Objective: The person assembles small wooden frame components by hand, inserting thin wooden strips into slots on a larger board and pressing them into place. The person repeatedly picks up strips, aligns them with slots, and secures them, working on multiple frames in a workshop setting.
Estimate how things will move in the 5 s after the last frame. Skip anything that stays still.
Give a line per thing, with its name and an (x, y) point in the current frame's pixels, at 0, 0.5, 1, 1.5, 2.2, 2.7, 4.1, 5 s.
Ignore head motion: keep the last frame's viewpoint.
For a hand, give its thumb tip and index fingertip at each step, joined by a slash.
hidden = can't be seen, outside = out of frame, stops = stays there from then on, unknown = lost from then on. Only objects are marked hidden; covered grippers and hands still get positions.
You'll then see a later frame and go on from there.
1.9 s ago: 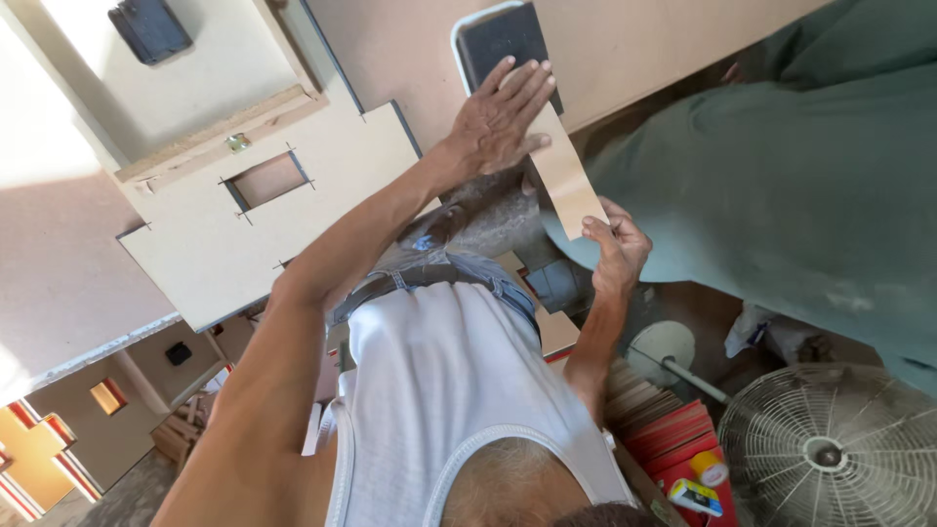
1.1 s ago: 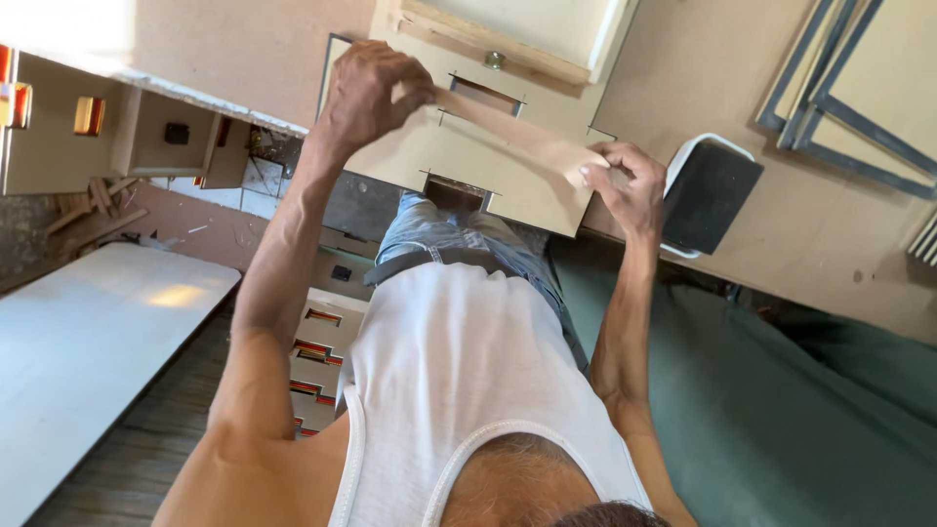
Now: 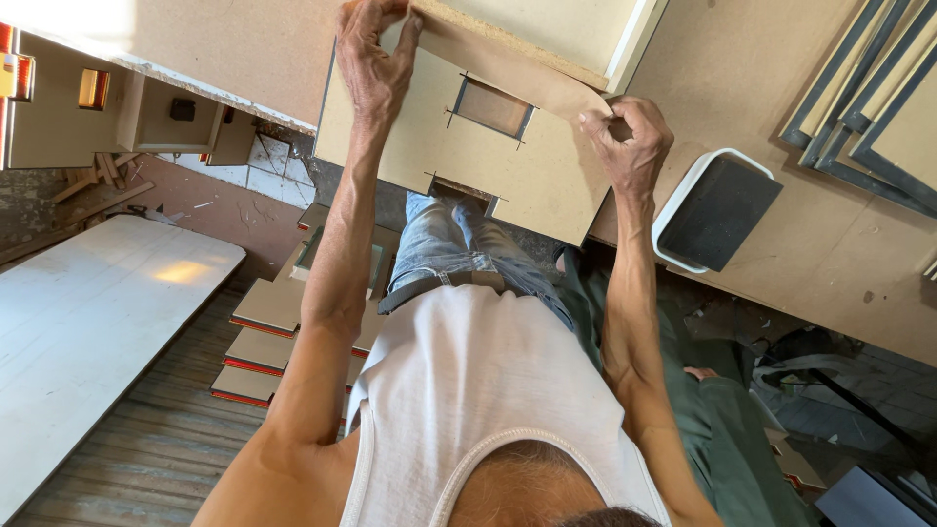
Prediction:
brown paper tape strip: (505, 66) (508, 78) (506, 79) (508, 77) (483, 61) (510, 80) (518, 71) (499, 70)
left hand: (415, 17)/(404, 11) (422, 32)/(411, 25) (417, 34)/(409, 29) (423, 31)/(414, 25) (444, 28)/(429, 17) (494, 67)/(496, 35) (495, 137)/(509, 75) (454, 91)/(436, 37)
right hand: (585, 113)/(607, 116) (595, 109)/(600, 118) (598, 108)/(610, 117) (596, 112)/(629, 86) (476, 45)/(491, 17) (536, 86)/(554, 71) (549, 154)/(572, 108) (503, 135)/(515, 89)

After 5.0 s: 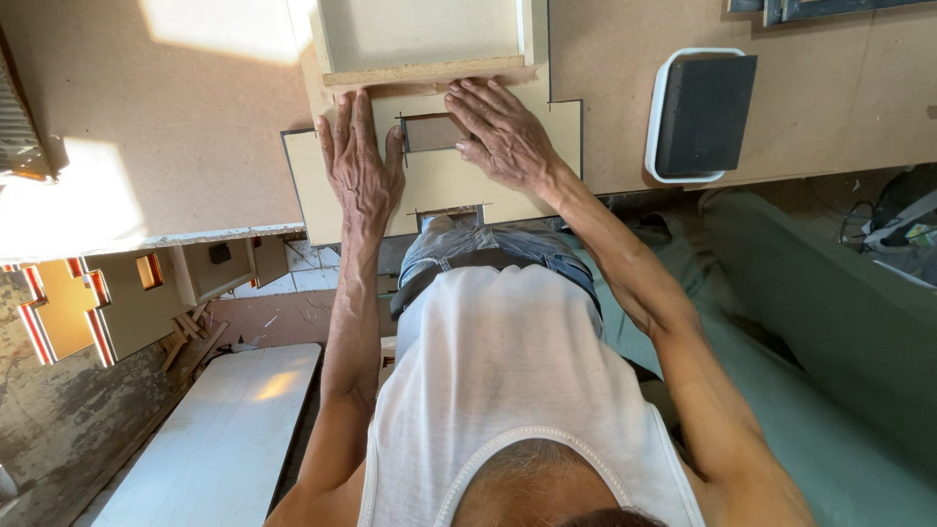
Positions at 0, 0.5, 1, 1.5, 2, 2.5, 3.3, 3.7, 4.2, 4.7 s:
brown paper tape strip: (426, 89) (423, 90) (421, 93) (417, 98) (423, 98) (379, 97) (398, 94) (408, 93) (431, 86) (431, 86)
left hand: (397, 128)/(358, 92) (476, 149)/(458, 95) (521, 66)/(536, 35) (527, 71)/(526, 45) (506, 81)/(528, 54) (505, 67)/(505, 52) (493, 79)/(507, 75) (495, 75)/(508, 71) (445, 70)/(463, 5) unknown
right hand: (459, 142)/(450, 97) (515, 131)/(521, 94) (514, 137)/(520, 102) (525, 87)/(529, 65) (509, 111)/(520, 77) (500, 109)/(511, 79) (493, 126)/(505, 90) (504, 132)/(515, 90) (505, 118)/(513, 75) (521, 121)/(529, 79)

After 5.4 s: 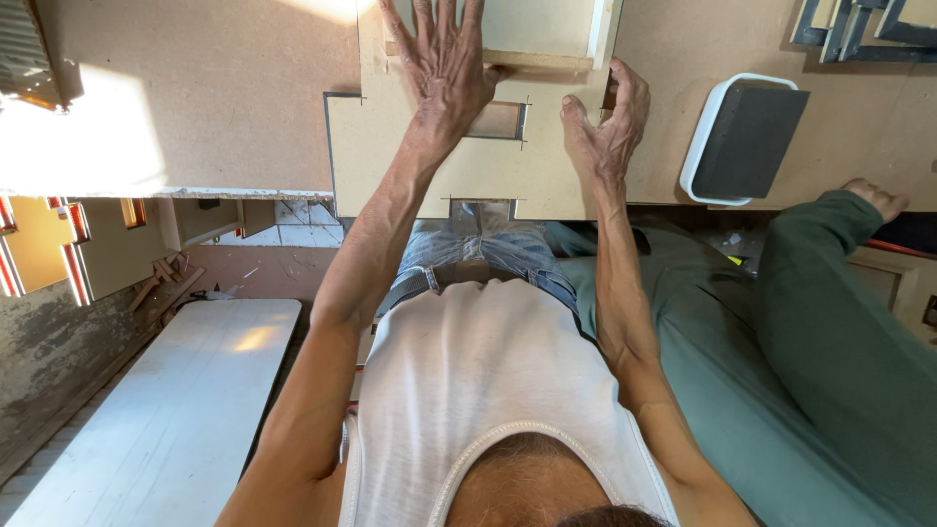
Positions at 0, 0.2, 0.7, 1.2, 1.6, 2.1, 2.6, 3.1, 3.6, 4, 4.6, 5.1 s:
stepped wooden wall clock frame: (495, 59) (498, 47) (462, 46) (455, 2) outside outside (299, 236) (226, 306) (221, 252) (214, 228) (210, 205) (239, 205)
left hand: (498, 72)/outside (491, 61)/outside (376, 37)/outside (309, 140)/(236, 130) (334, 115)/(246, 119) (292, 169)/(255, 210) (324, 307)/(343, 285) (344, 355)/(346, 345) (460, 311)/(470, 299) (463, 305)/(473, 292) (475, 301)/(483, 290) (466, 313)/(470, 303)
right hand: (565, 103)/(616, 62) (576, 107)/(625, 64) (461, 186)/(463, 143) outside outside outside (280, 92)/(266, 85) (167, 303)/(175, 285) (166, 274)/(176, 262) (139, 260)/(164, 254) (108, 255)/(138, 230) (143, 292)/(168, 250)

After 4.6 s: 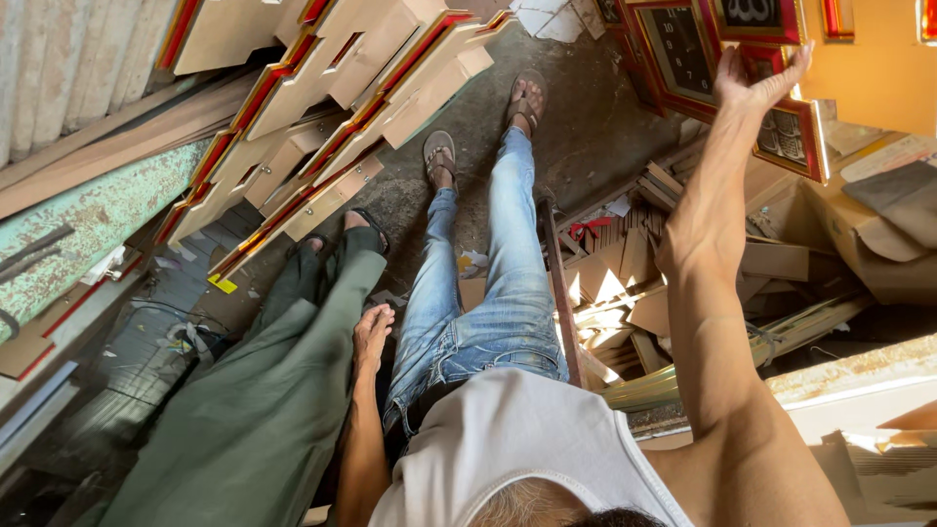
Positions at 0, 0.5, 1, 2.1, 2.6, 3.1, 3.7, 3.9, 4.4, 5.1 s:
stepped wooden wall clock frame: (703, 62) (666, 74) (666, 74) (666, 74) (666, 74) (666, 74) (666, 74) (666, 74) hidden hidden
stepped wooden wall clock frame: (307, 209) (307, 209) (307, 209) (288, 222) (361, 229) (383, 270) (370, 466) (381, 425) (650, 430) (647, 432)
left hand: (391, 297)/(392, 292) (386, 289)/(389, 282) (376, 292)/(377, 285) (278, 235)/(243, 211) (362, 291)/(361, 247) (399, 309)/(397, 267) outside/(313, 492) outside (310, 174)/(361, 124) (747, 268)/(727, 254)
right hand: (844, 10)/(801, 8) outside/(750, 10) (535, 79)/(542, 66) (506, 285)/(513, 272) (452, 351)/(458, 337) (449, 355)/(458, 339) (559, 260)/(518, 220) (695, 316)/(666, 262) (649, 508)/(663, 499) (468, 438)/(474, 436)

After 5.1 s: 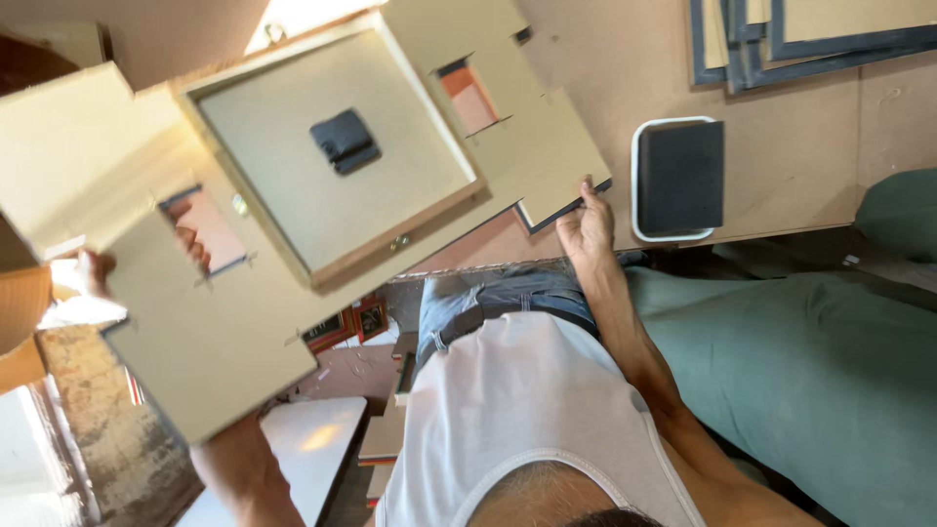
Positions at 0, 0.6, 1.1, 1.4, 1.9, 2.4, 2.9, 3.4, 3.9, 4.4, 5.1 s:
stepped wooden wall clock frame: (337, 158) (363, 124) (408, 121) stops
brown paper tape strip: hidden hidden hidden hidden (503, 220) (614, 237) (610, 225) (640, 196) (651, 214) (683, 232) (680, 220)
left hand: (231, 341)/(248, 334) (213, 142)/(232, 137) (23, 182)/(22, 163) (122, 136)/(107, 116) (501, 227)/(513, 196) (612, 269)/(618, 216) (621, 263)/(635, 195) (645, 244)/(659, 158) (644, 259)/(656, 189) (644, 175)/(650, 140) (659, 238)/(660, 250)
right hand: (587, 175)/(582, 166) (622, 201)/(615, 188) (552, 244)/(561, 234) (505, 262)/(515, 250) (497, 247)/(521, 190) (597, 274)/(638, 217) (610, 219)/(621, 189) (670, 212)/(676, 190) (647, 228)/(680, 181) (667, 262)/(674, 246) (665, 251)/(691, 225)

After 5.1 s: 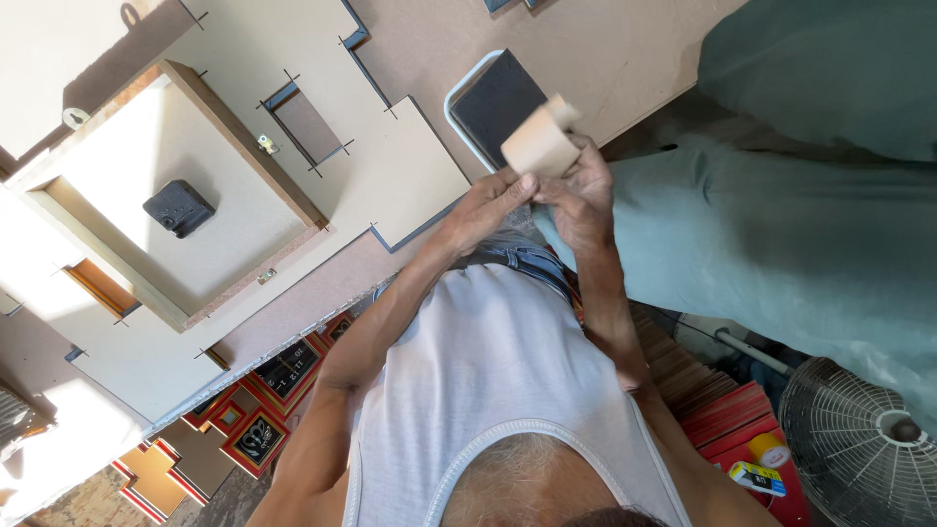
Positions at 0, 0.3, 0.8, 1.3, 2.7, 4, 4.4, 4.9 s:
brown paper tape strip: (540, 142) (490, 120) (496, 91) (499, 93) (487, 96) (493, 71) (495, 81) (491, 73)
left hand: (526, 171)/(540, 175) (495, 117)/(495, 90) (478, 54)/(478, 42) (480, 50)/(478, 65) (537, 210)/(552, 131) (528, 194)/(546, 91) (535, 185)/(524, 72) (527, 172)/(532, 74)
right hand: (538, 181)/(552, 142) (525, 166)/(520, 153) (526, 143)/(555, 125) (516, 168)/(529, 137) (590, 161)/(593, 144) (535, 134)/(556, 101) (534, 127)/(557, 103) (526, 118)/(542, 121)

